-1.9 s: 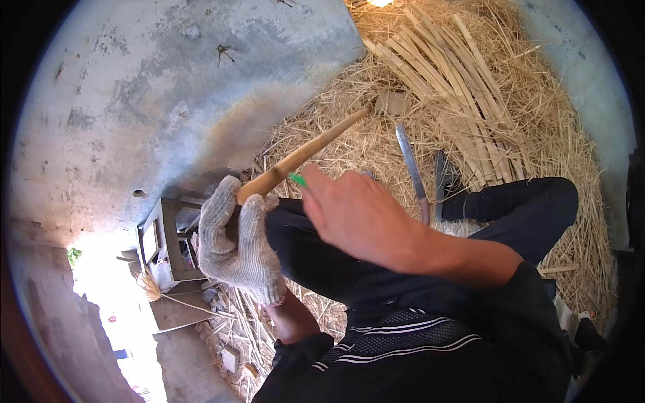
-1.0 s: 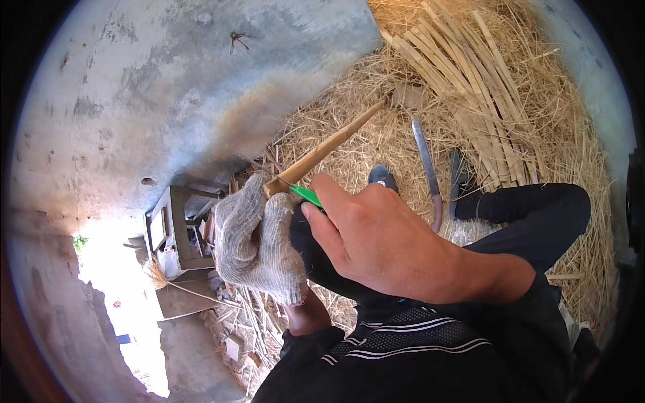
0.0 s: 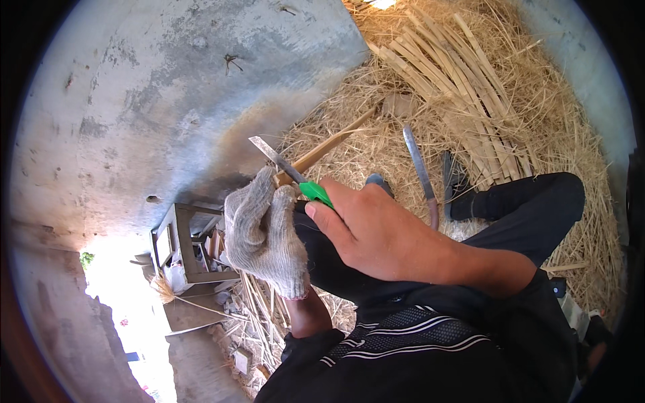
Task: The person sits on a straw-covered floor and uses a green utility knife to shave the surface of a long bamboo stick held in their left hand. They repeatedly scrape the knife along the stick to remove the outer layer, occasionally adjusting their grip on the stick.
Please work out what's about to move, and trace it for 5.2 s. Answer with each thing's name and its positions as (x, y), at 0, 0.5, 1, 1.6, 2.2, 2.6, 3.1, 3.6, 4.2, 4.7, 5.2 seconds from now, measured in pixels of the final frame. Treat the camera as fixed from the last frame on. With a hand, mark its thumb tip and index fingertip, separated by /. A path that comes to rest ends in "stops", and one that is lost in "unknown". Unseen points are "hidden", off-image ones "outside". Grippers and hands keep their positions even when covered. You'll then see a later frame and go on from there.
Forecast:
long bamboo stick: (324, 147) (322, 143) (319, 148) (337, 139) (320, 143) (330, 144) (330, 144) (316, 147) (314, 166) (313, 159) (311, 157)
green utility knife: (309, 188) (307, 185) (303, 185) (324, 184) (359, 157) (309, 182) (396, 172) (294, 177) (324, 202) (308, 185) (322, 167)
left hand: (280, 194)/(268, 174) (288, 186)/(267, 171) (280, 190)/(264, 178) (295, 182)/(279, 168) (275, 179)/(262, 167) (281, 183)/(270, 172) (270, 171)/(263, 160) (260, 180)/(252, 168) (241, 207)/(223, 195) (254, 200)/(235, 189) (243, 192)/(228, 178)
right hand: (312, 211)/(324, 211) (309, 207)/(321, 216) (309, 208)/(320, 206) (326, 211)/(341, 205) (364, 177)/(371, 176) (308, 203)/(319, 204) (394, 169)/(402, 167) (318, 192)/(327, 180) (331, 223)/(336, 210) (318, 201)/(330, 191) (327, 185)/(338, 175)

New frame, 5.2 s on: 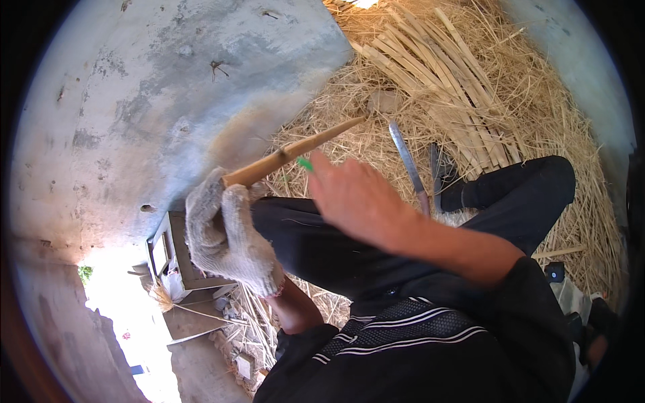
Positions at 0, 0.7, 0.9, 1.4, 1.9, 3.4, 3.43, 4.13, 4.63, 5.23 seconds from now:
long bamboo stick: (291, 152) (287, 147) (285, 145) (293, 149) (292, 141) (273, 140) (278, 136) (268, 148) (278, 148) (274, 151)
green utility knife: (304, 163) (314, 147) (318, 141) (387, 139) (315, 151) (307, 156) (306, 157) (387, 165) (309, 160) (305, 159)
left hand: (229, 189)/(215, 176) (212, 180)/(201, 171) (214, 180)/(199, 172) (216, 184)/(214, 172) (171, 158)/(212, 170) (127, 149)/(164, 172) (135, 149)/(167, 166) (148, 167)/(175, 177) (147, 170)/(174, 179) (150, 174)/(175, 185)
right hand: (309, 180)/(320, 169) (322, 151)/(330, 145) (327, 158)/(330, 153) (388, 147)/(390, 141) (327, 160)/(333, 154) (314, 164)/(320, 159) (312, 165)/(318, 159) (384, 172)/(386, 170) (311, 173)/(318, 165) (313, 173)/(319, 167)

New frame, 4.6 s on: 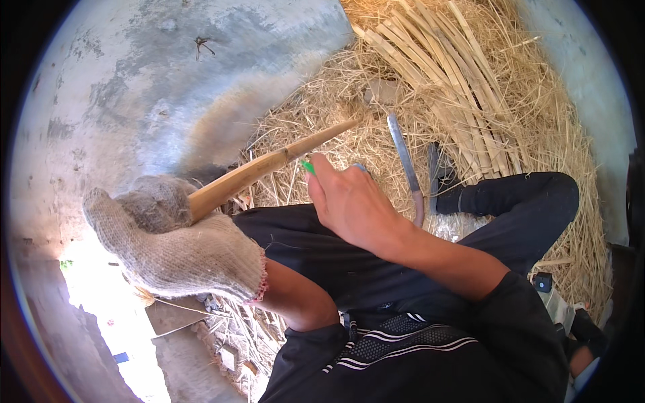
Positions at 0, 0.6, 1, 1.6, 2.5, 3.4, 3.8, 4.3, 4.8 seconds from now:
long bamboo stick: (275, 160) (270, 166) (273, 166) (274, 166) (277, 173) (289, 177) (282, 167) (298, 172) (289, 171)
green utility knife: (307, 165) (302, 163) (334, 155) (306, 154) (296, 162) (339, 153) (313, 156) (321, 156) (310, 156)
left hand: (100, 199)/(134, 211) (103, 206)/(137, 221) (102, 202)/(143, 231) (109, 193)/(144, 230) (118, 183)/(156, 229) (121, 189)/(165, 252) (113, 190)/(155, 248) (143, 179)/(189, 238) (121, 181)/(169, 218)
right hand: (309, 181)/(317, 171) (311, 181)/(318, 172) (339, 169)/(346, 164) (316, 171)/(325, 166) (305, 177)/(314, 169) (345, 168)/(351, 161) (323, 174)/(332, 168) (331, 170)/(336, 164) (321, 174)/(327, 165)

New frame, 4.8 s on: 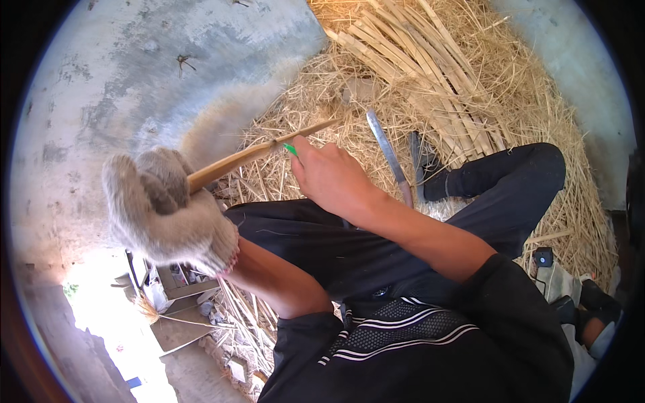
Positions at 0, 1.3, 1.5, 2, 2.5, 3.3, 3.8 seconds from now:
long bamboo stick: (260, 149) (242, 138) (238, 123) (230, 139) (239, 146) (276, 166) (279, 169)
green utility knife: (290, 149) (303, 134) (319, 119) (338, 127) (298, 151) (291, 186) hidden
left hand: (120, 165)/(159, 196) (105, 129)/(126, 175) (106, 126)/(129, 162) (90, 144)/(133, 174) (86, 179)/(136, 213) (182, 188)/(192, 224) (162, 186)/(190, 215)
right hand: (301, 164)/(307, 156) (310, 142)/(317, 139) (328, 132)/(332, 129) (330, 129)/(333, 139) (301, 170)/(305, 157) (303, 209)/(320, 198) (384, 179)/(386, 176)

